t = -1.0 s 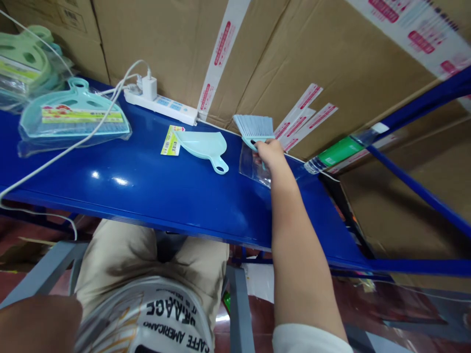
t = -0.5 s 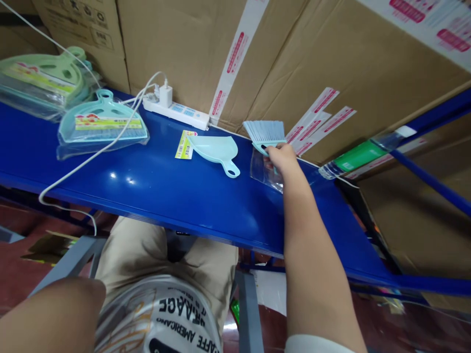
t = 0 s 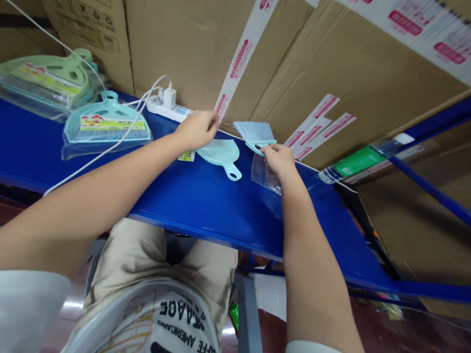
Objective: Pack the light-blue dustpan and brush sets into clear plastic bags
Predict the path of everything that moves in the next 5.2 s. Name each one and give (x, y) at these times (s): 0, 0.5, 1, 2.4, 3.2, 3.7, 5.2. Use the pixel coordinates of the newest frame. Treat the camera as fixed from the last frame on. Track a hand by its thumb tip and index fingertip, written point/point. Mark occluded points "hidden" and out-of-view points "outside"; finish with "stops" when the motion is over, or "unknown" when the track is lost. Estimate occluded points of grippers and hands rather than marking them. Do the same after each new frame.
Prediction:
light-blue hand brush: (257, 136) (227, 141) (226, 142) (226, 140) (228, 140) (228, 139) (243, 124)
left hand: (221, 126)/(222, 129) (229, 121)/(227, 129) (221, 136)/(224, 130) (220, 132)/(222, 125) (219, 132)/(221, 122) (218, 132)/(220, 123) (205, 86)/(200, 80)
right hand: (257, 149)/(258, 152) (234, 156)/(231, 152) (238, 154)/(230, 150) (244, 137)/(239, 143) (248, 137)/(244, 139) (247, 138)/(247, 142) (252, 146)/(251, 139)

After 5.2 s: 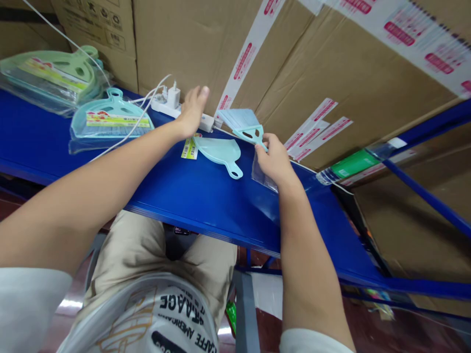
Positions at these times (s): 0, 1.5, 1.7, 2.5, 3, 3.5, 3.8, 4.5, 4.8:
light-blue hand brush: (244, 126) (237, 133) (231, 138) (226, 150) (231, 157) (233, 158) (233, 158) (231, 138) (230, 135)
light-blue dustpan: (220, 152) (225, 152) (220, 152) (223, 155) (232, 149) (235, 150) (235, 150) (236, 134) (233, 133)
left hand: (209, 88)/(204, 82) (230, 127)/(233, 129) (215, 123)/(220, 124) (219, 144)/(223, 143) (228, 164)/(234, 164) (228, 163)/(237, 164) (227, 163)/(236, 164) (218, 107)/(216, 119) (226, 128)/(225, 127)
right hand: (253, 147)/(251, 140) (245, 150)/(242, 141) (240, 154)/(235, 148) (238, 171)/(234, 167) (240, 171)/(238, 166) (237, 162)/(241, 161) (236, 164)/(240, 161) (248, 152)/(258, 148) (265, 137)/(269, 145)

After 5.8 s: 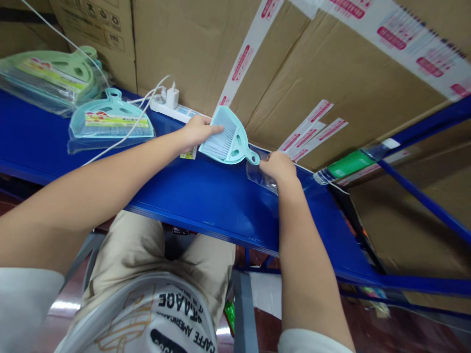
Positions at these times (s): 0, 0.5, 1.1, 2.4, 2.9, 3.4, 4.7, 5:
light-blue hand brush: (224, 140) (223, 135) (229, 133) (228, 130) (227, 127) (226, 131) (238, 158) (238, 159)
light-blue dustpan: (227, 137) (224, 132) (230, 130) (230, 127) (228, 125) (228, 129) (239, 158) (239, 160)
clear plastic bag: (263, 174) (256, 168) (250, 165) (254, 151) (248, 143) (243, 144) (233, 159) (232, 160)
left hand: (224, 131)/(224, 131) (221, 127)/(218, 126) (226, 125)/(225, 126) (222, 119)/(225, 119) (219, 116)/(222, 116) (217, 120)/(213, 119) (197, 134)/(195, 131) (193, 136)/(192, 132)
right hand: (256, 164)/(260, 166) (253, 157)/(254, 161) (244, 145)/(247, 151) (273, 145)/(273, 145) (261, 143)/(268, 143) (256, 146)/(259, 147) (268, 158)/(267, 156) (265, 166)/(264, 163)

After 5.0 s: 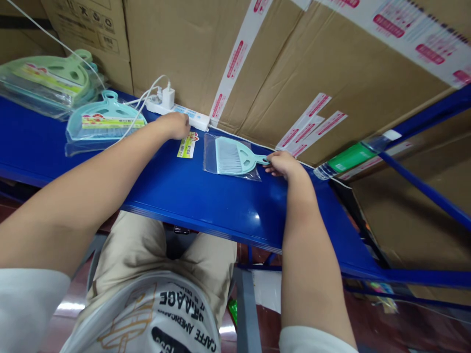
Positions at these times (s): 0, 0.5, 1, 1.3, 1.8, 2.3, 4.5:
yellow-green label card: (188, 145) (187, 147) (187, 148) (188, 148) (190, 150) (191, 150) (233, 135)
left hand: (190, 136)/(189, 132) (197, 147)/(197, 136) (197, 147)/(195, 137) (197, 146)/(195, 136) (196, 147)/(195, 138) (196, 147)/(195, 139) (222, 99)/(212, 114)
right hand: (264, 163)/(263, 160) (261, 165)/(262, 161) (263, 164)/(262, 161) (264, 164)/(261, 162) (264, 163)/(262, 162) (264, 163)/(262, 162) (234, 139)/(235, 146)

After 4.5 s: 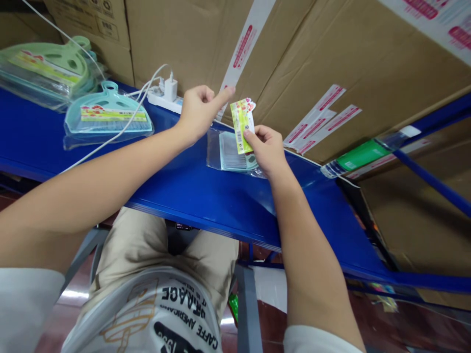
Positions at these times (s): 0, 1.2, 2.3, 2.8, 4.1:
yellow-green label card: (243, 126) (242, 126) (239, 126) (239, 133) (230, 125)
left hand: (228, 89)/(216, 106) (211, 116)/(209, 114) (235, 124)/(231, 127) (237, 130)/(232, 136) (230, 122)/(226, 130)
right hand: (238, 133)/(240, 141) (236, 133)/(240, 142) (234, 130)/(238, 140) (230, 130)/(231, 140) (228, 129)/(233, 141)

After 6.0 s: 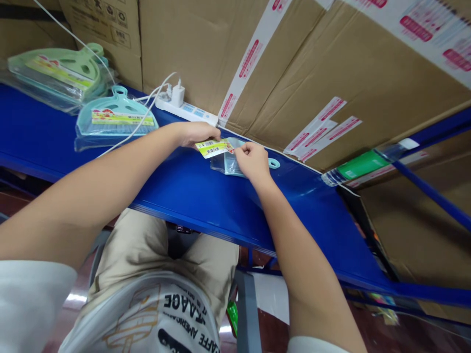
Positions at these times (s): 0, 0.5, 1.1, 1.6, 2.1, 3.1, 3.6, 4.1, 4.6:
clear plastic bag: (228, 162) (229, 163) (230, 162) (230, 163) (239, 161) stops
yellow-green label card: (214, 148) (222, 151) (226, 154) (229, 153) (232, 152) (236, 158) (240, 156) stops
left hand: (218, 145)/(221, 147) (226, 147)/(224, 147) (228, 153)/(225, 149) (231, 153)/(227, 146) (230, 151)/(230, 144) (231, 160)/(231, 148) (234, 160)/(232, 152) stops
right hand: (233, 151)/(237, 157) (234, 151)/(236, 157) (234, 150)/(236, 157) (234, 150)/(237, 156) (263, 138)/(262, 148) (282, 151)/(278, 152) (279, 153)/(277, 154) (277, 153)/(276, 155) (274, 157)/(273, 159)

